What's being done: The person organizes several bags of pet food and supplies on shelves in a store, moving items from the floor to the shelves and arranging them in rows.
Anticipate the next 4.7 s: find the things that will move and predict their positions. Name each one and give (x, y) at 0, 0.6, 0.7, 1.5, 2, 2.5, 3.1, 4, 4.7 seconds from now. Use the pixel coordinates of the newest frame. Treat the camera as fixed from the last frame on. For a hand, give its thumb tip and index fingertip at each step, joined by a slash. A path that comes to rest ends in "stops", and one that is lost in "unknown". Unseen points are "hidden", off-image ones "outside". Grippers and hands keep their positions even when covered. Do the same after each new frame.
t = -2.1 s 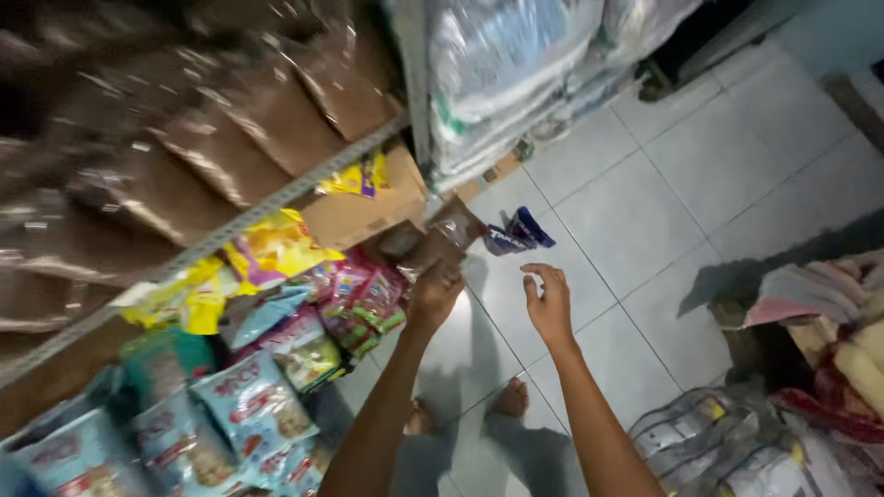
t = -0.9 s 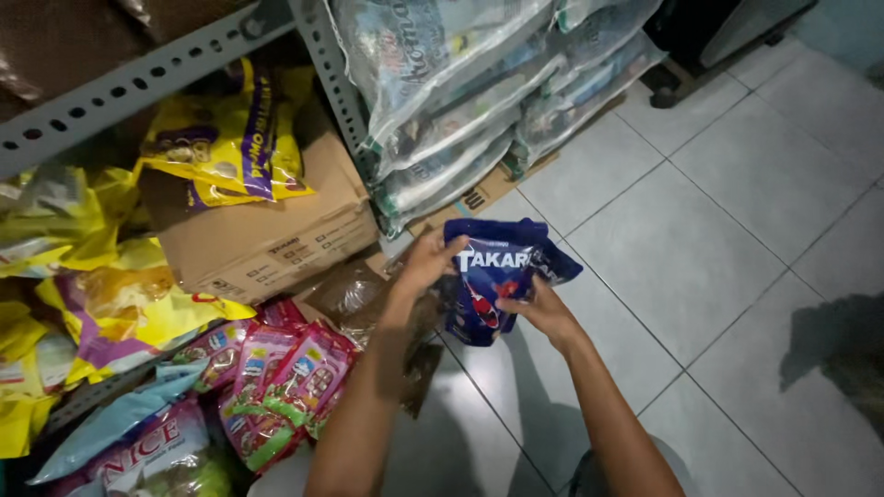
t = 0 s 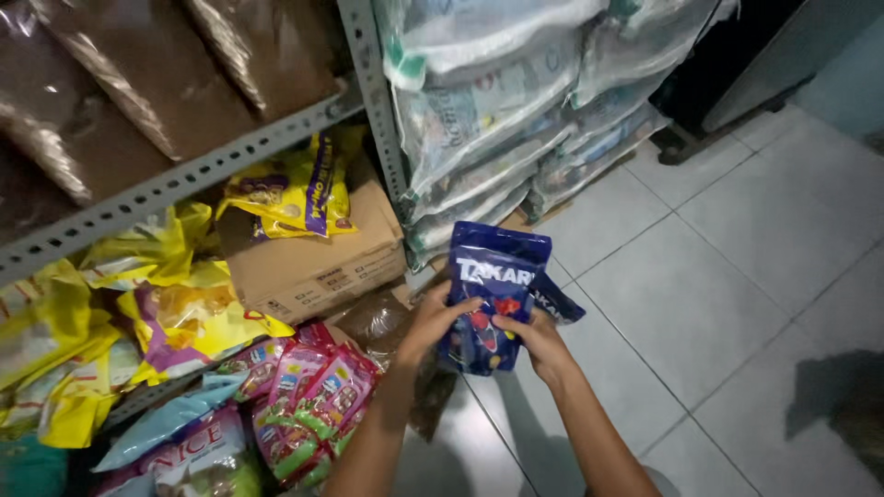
right hand: (482, 317)/(492, 306) outside outside unknown

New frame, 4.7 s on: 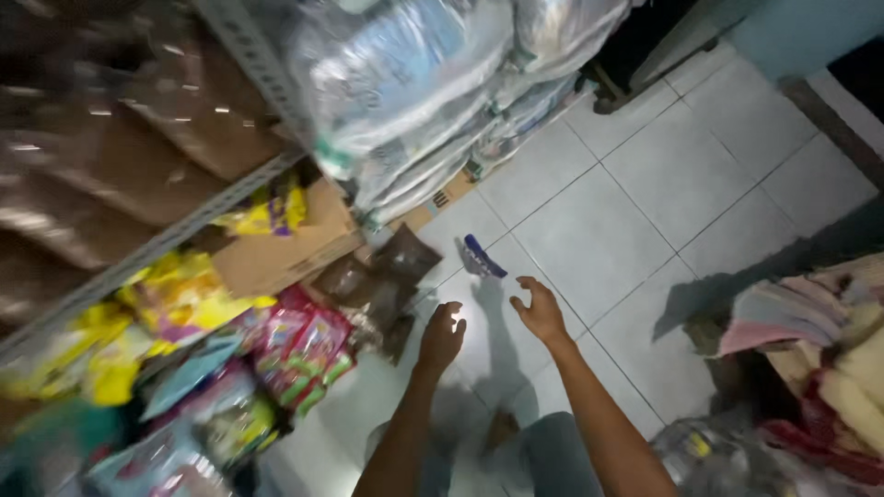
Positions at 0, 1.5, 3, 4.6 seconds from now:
blue Takari fish food pouch: (482, 258) (458, 263) hidden hidden
left hand: (462, 321)/(460, 307) (459, 275)/(448, 258) unknown
right hand: (514, 298)/(517, 279) (460, 280)/(467, 263) outside unknown

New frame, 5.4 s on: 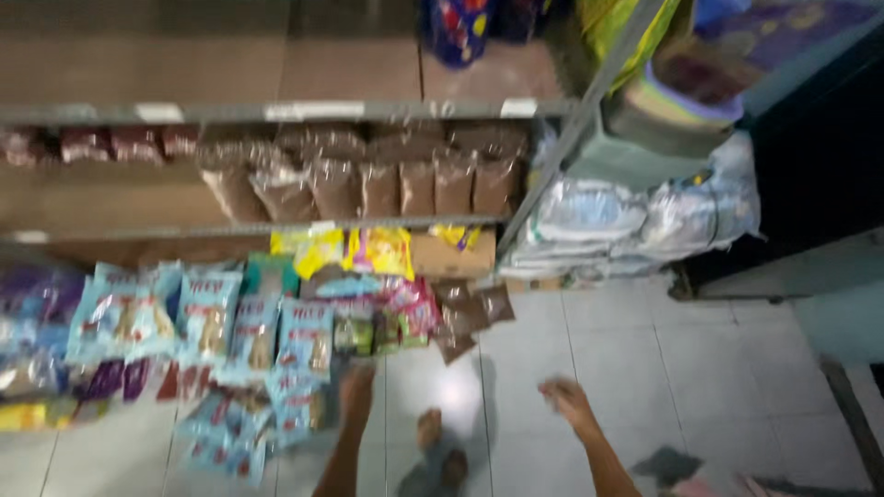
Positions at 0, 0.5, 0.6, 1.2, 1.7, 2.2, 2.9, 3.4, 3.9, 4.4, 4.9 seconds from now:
left hand: (367, 367)/(364, 362) outside outside outside outside outside (354, 476)/(359, 479) (394, 358)/(394, 355) (406, 324)/(404, 310) (426, 322)/(420, 316) (456, 330)/(457, 316)
right hand: (548, 376)/(540, 380) outside outside outside outside (490, 461)/(494, 462) (435, 389)/(435, 390) (427, 337)/(428, 338) (418, 318)/(420, 324) (451, 329)/(451, 335) (462, 311)/(469, 321)

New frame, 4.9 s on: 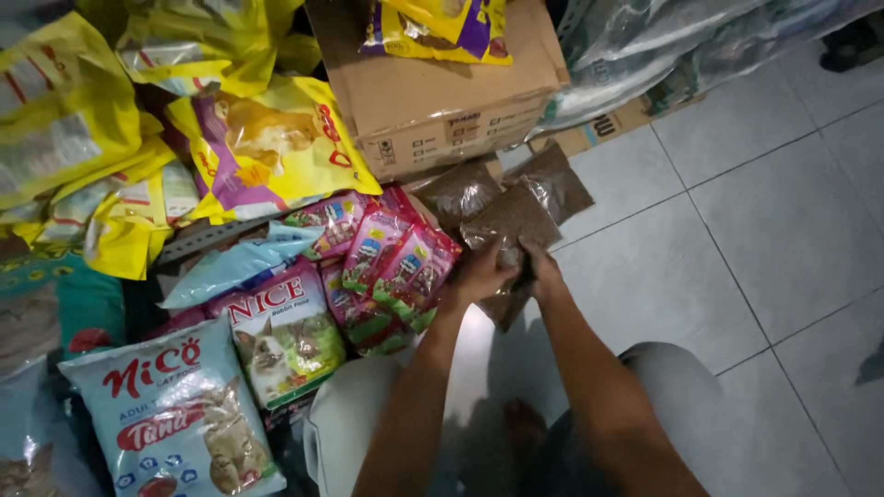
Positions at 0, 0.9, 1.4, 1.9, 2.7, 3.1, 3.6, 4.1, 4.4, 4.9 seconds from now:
clear bag of brown kibble: (510, 229) (449, 232) (431, 241) outside hidden hidden hidden hidden hidden hidden
left hand: (517, 272)/(504, 242) (443, 232)/(419, 201) (426, 238)/(382, 202) unknown
right hand: (512, 228)/(523, 242) (468, 234)/(489, 195) (442, 238)/(473, 184) (653, 41)/outside unknown

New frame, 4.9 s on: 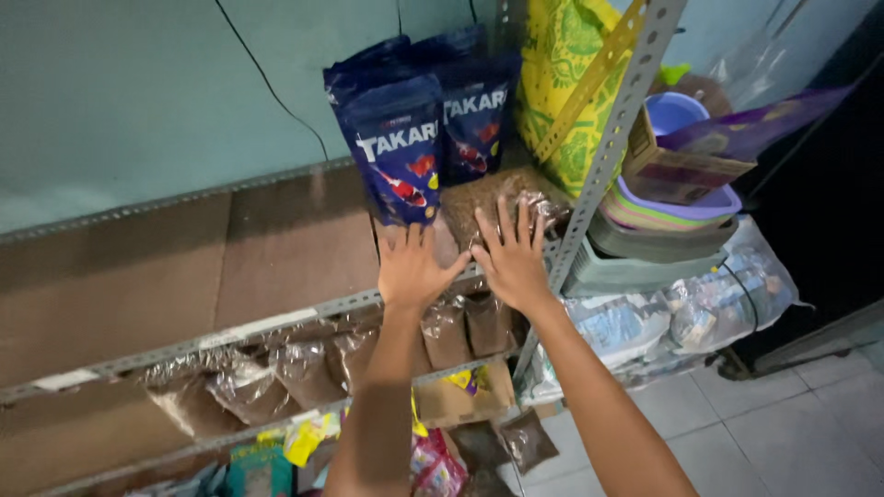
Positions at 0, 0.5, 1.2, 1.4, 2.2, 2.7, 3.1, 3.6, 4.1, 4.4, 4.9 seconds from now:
clear bag of brown kibble: (500, 207) (507, 200) hidden hidden hidden hidden hidden (484, 244) stops
clear bag of brown kibble: (486, 486) (486, 486) (486, 486) (476, 493) (503, 488) (497, 486) (503, 486) (518, 363) (486, 203) (499, 193) (504, 191)
left hand: (472, 248)/(432, 224) (465, 247)/(431, 226) (483, 481)/(477, 471) outside (488, 488)/(482, 496) (489, 494)/(481, 477) (495, 487)/(483, 475) (432, 308)/(432, 304) (411, 231)/(406, 229) (450, 241)/(420, 215) (439, 240)/(400, 202)
right hand: (473, 241)/(479, 202) (475, 248)/(484, 205) (509, 477)/(504, 466) outside/(493, 470) outside/(517, 491) (498, 490)/(515, 471) (508, 488)/(515, 464) (531, 375)/(539, 354) (497, 189)/(527, 197) (510, 177)/(535, 199) (506, 167)/(540, 192)

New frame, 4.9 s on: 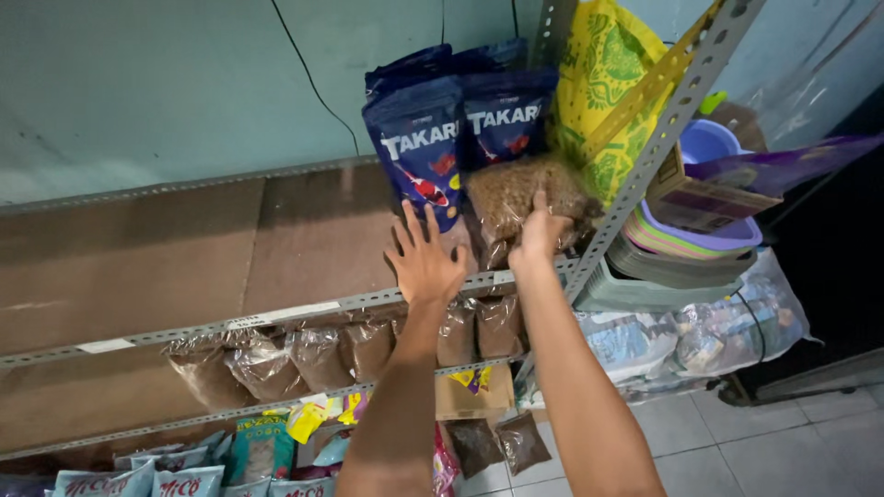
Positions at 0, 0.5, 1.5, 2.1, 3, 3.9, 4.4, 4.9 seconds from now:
clear bag of brown kibble: (528, 202) (521, 201) (529, 209) hidden hidden hidden hidden (528, 221)
clear bag of brown kibble: (474, 446) (474, 446) (474, 446) (474, 446) (468, 454) (482, 493) outside (524, 439)
left hand: (461, 246)/(426, 206) (458, 242)/(444, 212) (463, 248)/(451, 218) (457, 394)/(454, 386) (477, 492)/(469, 479) (484, 483)/(476, 465) (488, 493)/(485, 475) (454, 343)/(447, 348)
right hand: (534, 179)/(564, 206) (517, 224)/(549, 208) (498, 262)/(518, 212) (528, 445)/(526, 437) (466, 470)/(485, 459) (493, 494)/(499, 475) (508, 486)/(502, 481) (557, 415)/(542, 405)

